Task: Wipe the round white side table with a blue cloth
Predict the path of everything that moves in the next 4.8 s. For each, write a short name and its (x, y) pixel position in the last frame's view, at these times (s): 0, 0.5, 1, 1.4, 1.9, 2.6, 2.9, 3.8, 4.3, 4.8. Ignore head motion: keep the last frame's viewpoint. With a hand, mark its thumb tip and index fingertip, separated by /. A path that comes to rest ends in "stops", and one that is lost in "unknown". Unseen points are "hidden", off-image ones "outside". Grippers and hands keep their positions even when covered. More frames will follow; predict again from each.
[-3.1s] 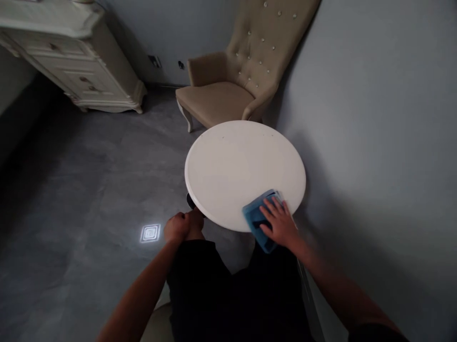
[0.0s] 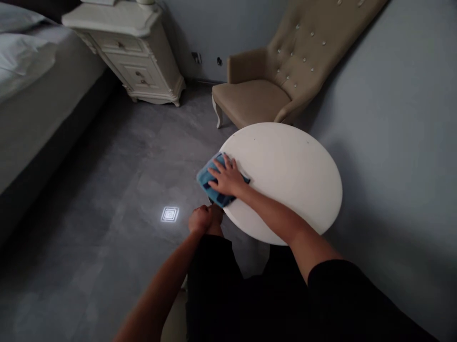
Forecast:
blue cloth: (220, 180) (307, 228) (318, 152) (256, 131) (245, 214) (322, 160) (317, 150) (317, 202) (311, 143) (306, 208)
left hand: (210, 208)/(209, 212) (215, 209)/(214, 214) (213, 207)/(213, 211) (214, 204)/(213, 209) (222, 210)/(219, 211) (214, 207)/(214, 211) (212, 206)/(212, 210) (219, 208)/(217, 212) (213, 206)/(212, 211) (219, 208)/(216, 212)
right hand: (210, 183)/(209, 169) (305, 225)/(306, 207) (320, 143)/(326, 140) (250, 124)/(257, 119) (236, 222)/(231, 201) (322, 152)/(331, 148) (319, 143)/(322, 139) (298, 195)/(302, 181) (299, 133)/(307, 127) (286, 203)/(292, 186)

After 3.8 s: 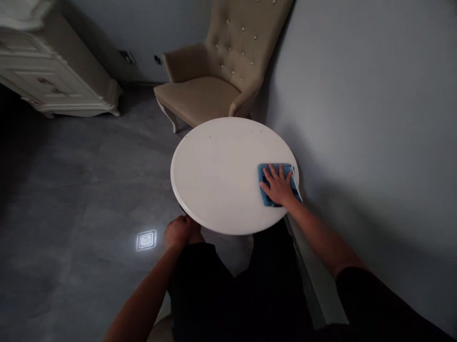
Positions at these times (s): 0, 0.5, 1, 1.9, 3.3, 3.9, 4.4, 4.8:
blue cloth: (277, 184) (264, 132) (269, 193) (255, 130) (249, 127) (245, 199) (239, 161) (237, 126)
left hand: (187, 218)/(188, 223) (181, 217)/(182, 224) (188, 217)/(187, 223) (180, 217)/(181, 224) (179, 218)/(180, 225) (182, 221)/(183, 225) (182, 220)/(183, 224) (178, 219)/(180, 224)
right hand: (261, 182)/(262, 168) (250, 125)/(257, 118) (250, 193)/(254, 176) (242, 121)/(249, 116) (237, 116)/(244, 116) (225, 204)/(225, 181) (221, 161)/(224, 147) (226, 117)/(234, 117)

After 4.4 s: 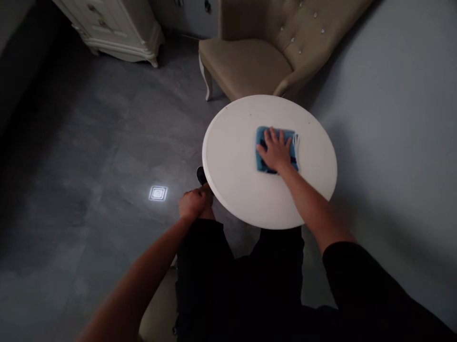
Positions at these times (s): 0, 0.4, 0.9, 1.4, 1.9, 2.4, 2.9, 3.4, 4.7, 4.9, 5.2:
blue cloth: (276, 150) (284, 109) (263, 198) (265, 147) (267, 112) (251, 213) (267, 118) (240, 135) (214, 144) (219, 183) (285, 221)
right hand: (258, 145)/(265, 130) (276, 95)/(284, 97) (241, 199)/(245, 176) (246, 145)/(252, 128) (253, 101)/(260, 94) (230, 221)/(230, 195) (249, 109)/(256, 99) (219, 131)/(226, 115) (192, 153)/(193, 145) (202, 197)/(195, 190) (268, 227)/(262, 208)

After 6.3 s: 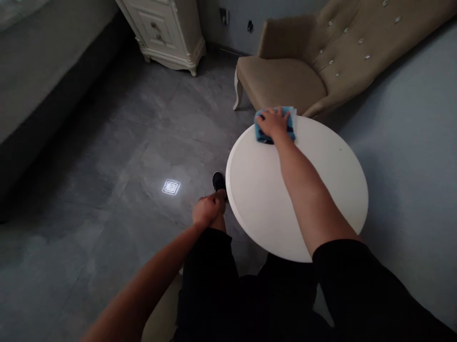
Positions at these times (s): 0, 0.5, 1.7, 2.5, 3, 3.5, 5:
blue cloth: (275, 125) (253, 223) (286, 124) (306, 257) (358, 185) (287, 125) (327, 137)
right hand: (259, 114)/(262, 115) (237, 241)/(224, 229) (272, 113)/(276, 110) (290, 259)/(283, 239) (363, 173)/(372, 173) (275, 111)/(277, 110) (323, 124)/(332, 122)

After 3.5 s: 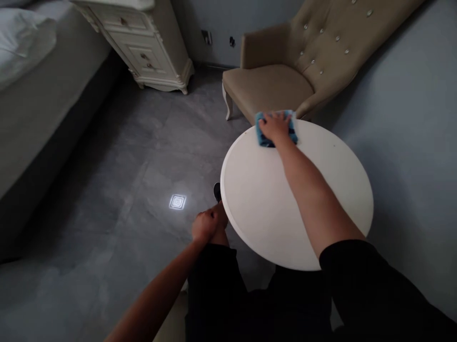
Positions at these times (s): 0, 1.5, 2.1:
blue cloth: (276, 129) (318, 135) (239, 175)
right hand: (261, 119)/(264, 116) (312, 124)/(321, 120) (225, 177)/(227, 160)

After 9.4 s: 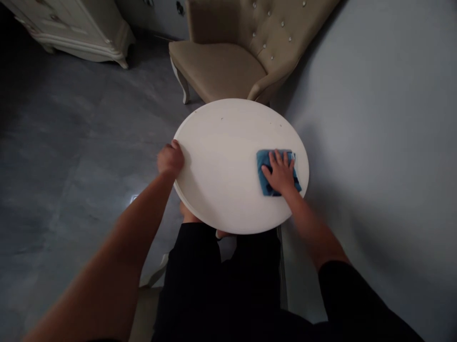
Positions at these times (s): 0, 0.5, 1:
blue cloth: (277, 172) (279, 126) (273, 202)
right hand: (263, 166)/(269, 152) (270, 115)/(278, 110) (258, 198)/(263, 181)

